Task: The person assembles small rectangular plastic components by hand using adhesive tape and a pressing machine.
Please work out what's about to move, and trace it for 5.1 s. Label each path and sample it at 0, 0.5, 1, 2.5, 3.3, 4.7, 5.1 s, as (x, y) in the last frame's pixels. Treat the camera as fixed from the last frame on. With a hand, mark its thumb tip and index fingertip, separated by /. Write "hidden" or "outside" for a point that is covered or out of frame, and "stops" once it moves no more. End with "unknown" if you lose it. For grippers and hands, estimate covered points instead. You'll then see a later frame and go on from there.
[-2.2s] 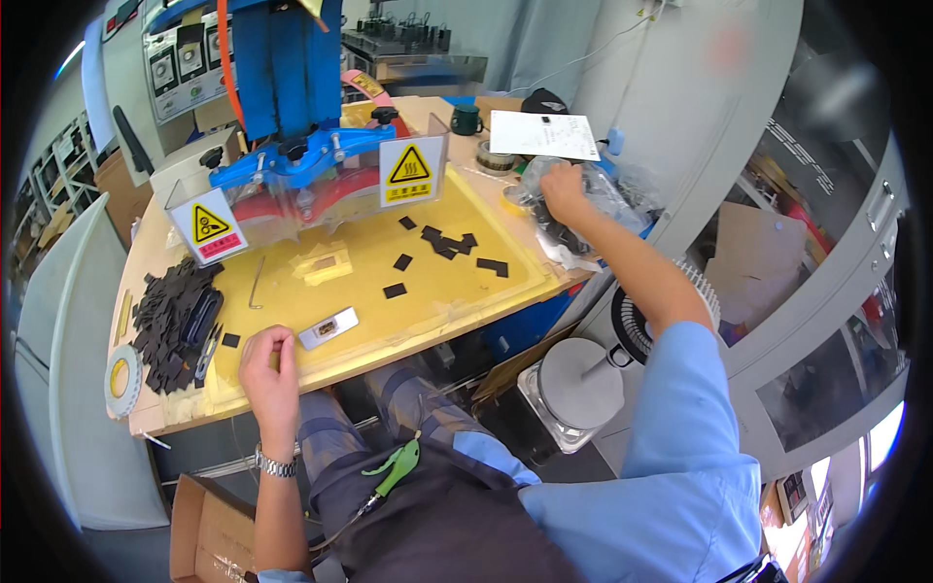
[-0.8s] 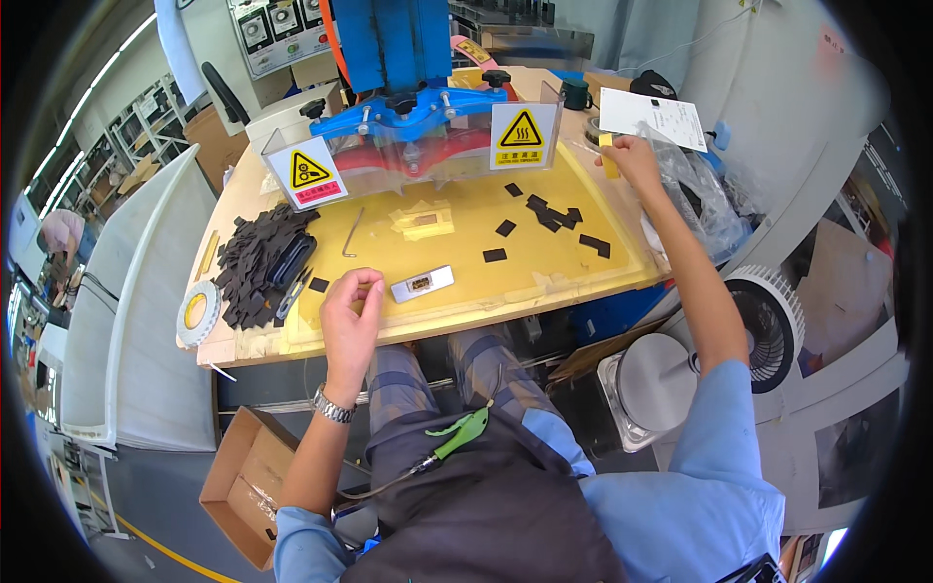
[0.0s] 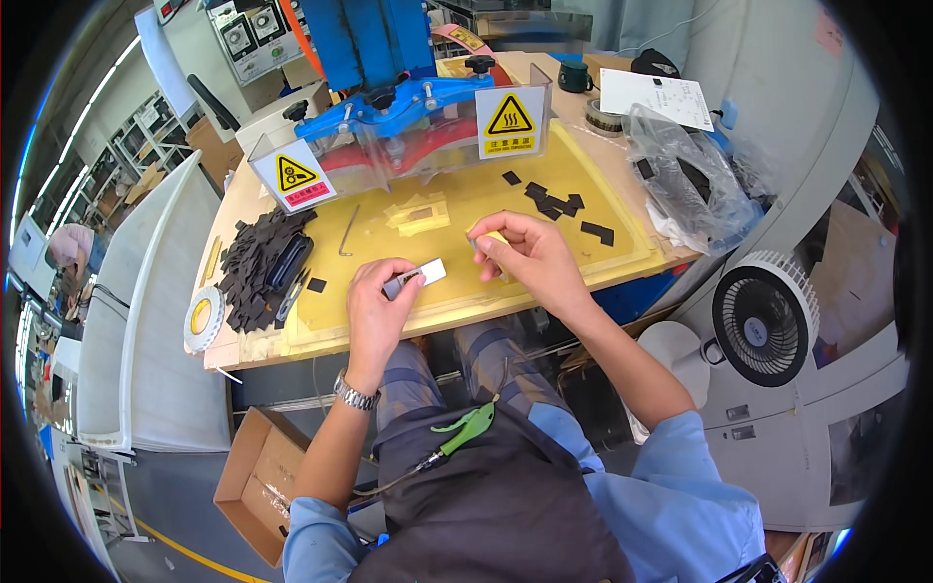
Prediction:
yellow tape roll: (493, 245) (467, 261) (462, 281) (434, 357) (442, 366) (451, 377) (456, 378)
left hand: (419, 280)/(409, 273) (418, 280)/(407, 271) (436, 315)/(431, 297) (420, 376)/(416, 351) (423, 395)/(418, 370) (434, 401)/(437, 377) (435, 392)/(440, 371)
right hand: (483, 243)/(472, 238) (469, 255)/(450, 234) (471, 325)/(477, 243) (455, 388)/(441, 339) (451, 407)/(437, 379) (452, 399)/(448, 385) (455, 395)/(449, 382)

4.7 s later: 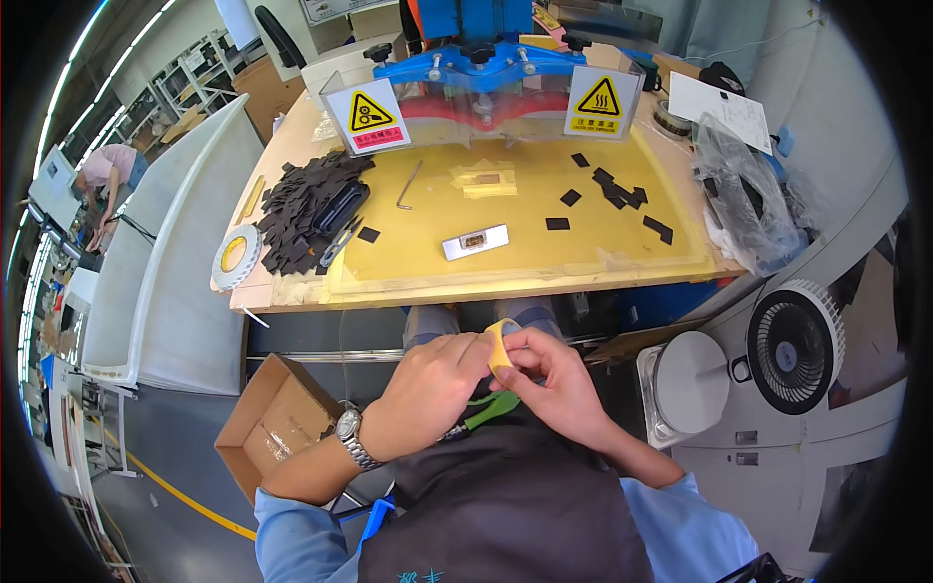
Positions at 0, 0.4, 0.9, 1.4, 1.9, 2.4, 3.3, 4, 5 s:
yellow tape roll: (503, 348) (506, 350) (501, 346) (501, 345) (507, 340) (505, 340) (509, 342) (500, 344) (505, 390)
left hand: (481, 371)/(490, 346) (483, 362)/(493, 341) (480, 354)/(484, 342) (480, 354)/(486, 339) (480, 352)/(477, 345) (474, 356)/(479, 342) (465, 350)/(466, 338) (473, 359)/(473, 346) (473, 376)/(478, 365)
right hand: (499, 372)/(496, 357) (502, 368)/(497, 353) (498, 370)/(493, 352) (499, 367)/(493, 354) (495, 367)/(496, 349) (493, 367)/(491, 348) (494, 368)/(496, 346) (491, 375)/(493, 356) (517, 392)/(511, 390)

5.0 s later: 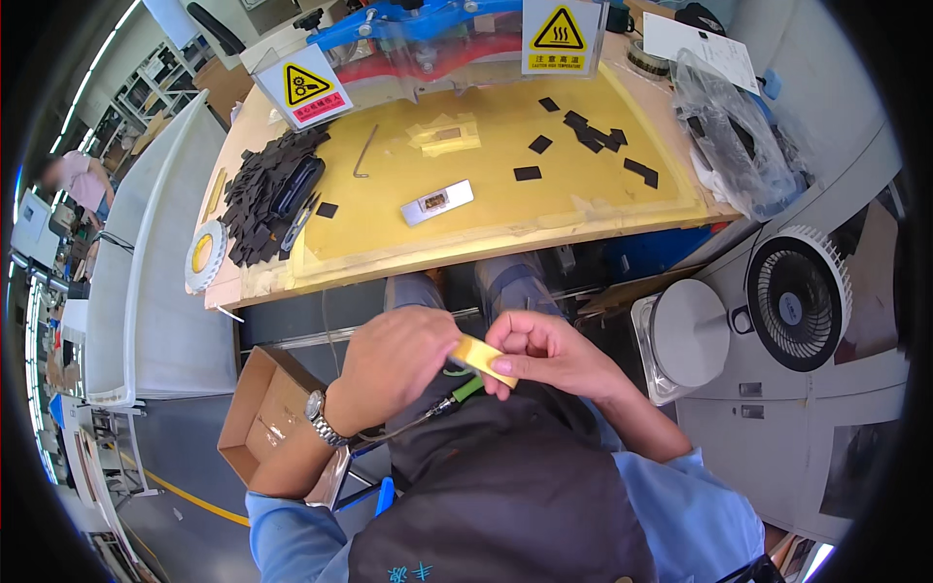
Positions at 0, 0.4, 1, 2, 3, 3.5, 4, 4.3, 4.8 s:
yellow tape roll: (483, 361) (471, 324) (476, 352) (489, 366) (480, 350) (481, 337) (477, 338) (474, 340) (477, 347)
metal thread snips: (299, 224) (299, 224) (299, 224) (299, 224) (304, 212) (415, 335) (433, 348) (439, 343) (443, 346)
left hand: (447, 349)/(449, 336) (455, 344)/(447, 323) (458, 346)/(458, 338) (470, 346)/(463, 337) (293, 223)/(291, 221) (399, 350)/(417, 339) (440, 365)/(432, 340) (446, 359)/(439, 335) (449, 356)/(445, 333)
right hand: (495, 362)/(489, 360) (477, 362)/(482, 346) (472, 366)/(471, 325) (483, 346)/(481, 336) (481, 326)/(477, 319) (478, 318)/(478, 315) (474, 317)/(475, 315) stops

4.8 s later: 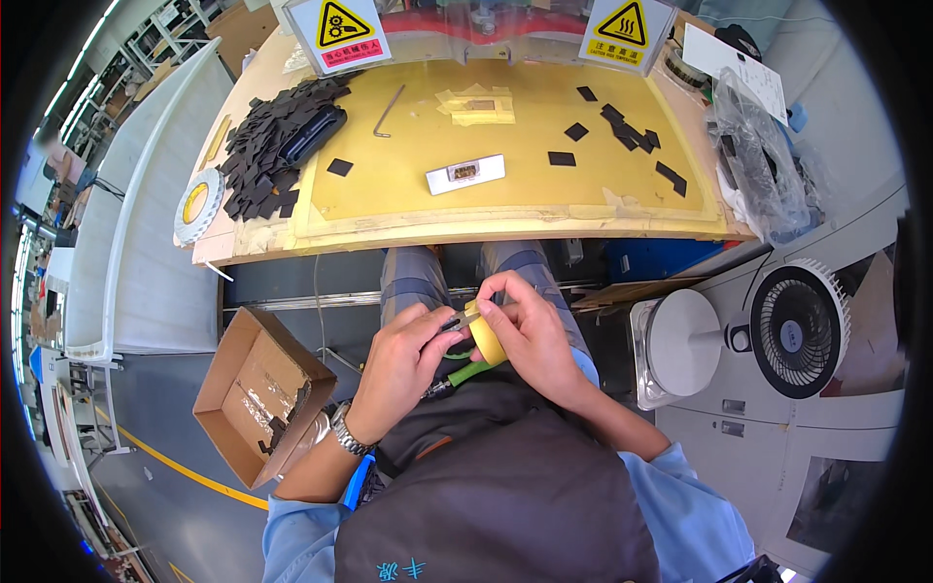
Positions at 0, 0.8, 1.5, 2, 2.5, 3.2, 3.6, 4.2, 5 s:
yellow tape roll: (488, 334) (491, 328) (490, 332) (490, 334) (524, 301) (648, 166) (657, 168) stops
metal thread snips: (452, 328) (455, 330) (454, 330) (450, 331) (450, 320) (360, 155) stops
small piece of yellow tape: hidden hidden hidden hidden (517, 278) (512, 241) (509, 218) (480, 232) (462, 172)
left hand: (454, 339)/(453, 314) (456, 344)/(460, 320) (458, 341)/(460, 316) (458, 341)/(461, 318) (448, 332)/(444, 303) (359, 166)/(352, 147) (483, 222)/(479, 215) (470, 230)/(463, 230) (449, 180)/(443, 178)
right hand: (481, 306)/(483, 301) (489, 298)/(489, 297) (487, 302)/(487, 301) (483, 306)/(484, 305) (541, 267)/(541, 266) (658, 146)/(659, 145) (526, 211)/(524, 211) (496, 227)/(493, 213) (487, 191)/(469, 161)

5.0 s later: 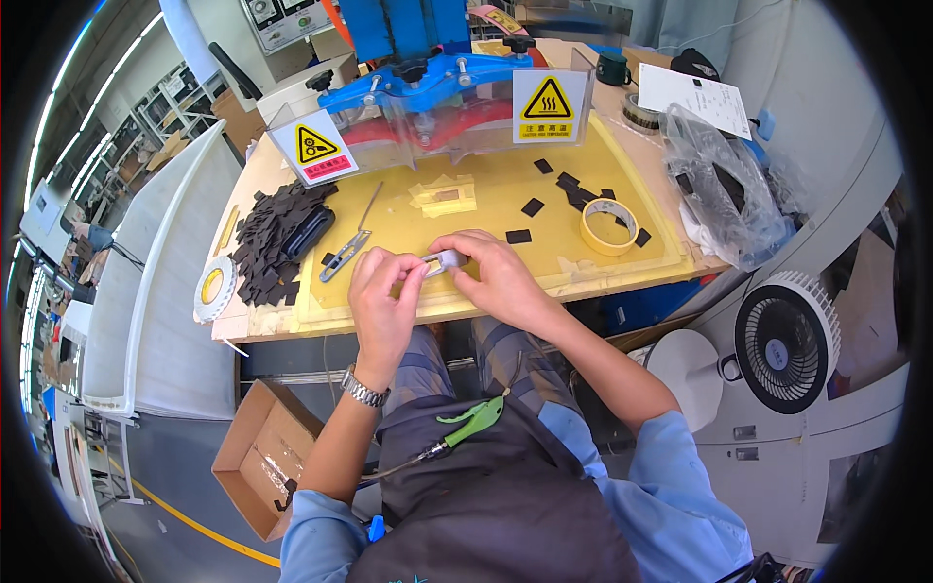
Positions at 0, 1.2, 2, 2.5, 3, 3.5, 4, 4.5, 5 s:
left hand: (421, 268)/(416, 266) (423, 268)/(417, 267) (424, 266)/(410, 268) (426, 269)/(409, 258) (433, 265)/(417, 257) (428, 265)/(419, 258) (427, 271)/(417, 257) (428, 271)/(417, 257) (349, 267)/(350, 264)
right hand: (456, 274)/(437, 249) (441, 269)/(438, 250) (441, 268)/(439, 251) (444, 268)/(440, 251) (443, 261)/(443, 249) (443, 259)/(444, 249) (445, 267)/(444, 250) stops

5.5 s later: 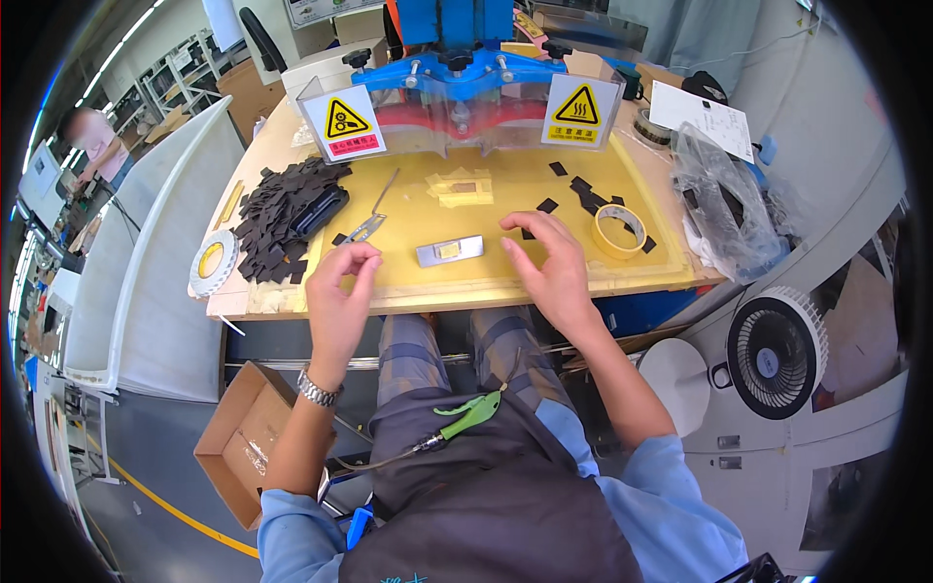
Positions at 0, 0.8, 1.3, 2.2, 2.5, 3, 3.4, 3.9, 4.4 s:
silver rectangular die plate: (450, 251) (450, 250) (446, 245) (451, 274) stops
small piece of yellow tape: (449, 251) (449, 250) (444, 240) (449, 265) stops
left hand: (372, 260)/(371, 256) (432, 266)/(438, 236) (427, 256)/(426, 232) (427, 268)/(428, 251) (431, 269)/(431, 258) (435, 266)/(435, 258) (439, 264)/(439, 264) stops
right hand: (505, 246)/(509, 224) (468, 251)/(463, 232) (461, 233)/(466, 235) (461, 248)/(442, 252) (461, 257)/(438, 258) (455, 279)/(439, 262) (452, 269)/(441, 251) (451, 269)/(443, 255) (448, 268)/(445, 259)

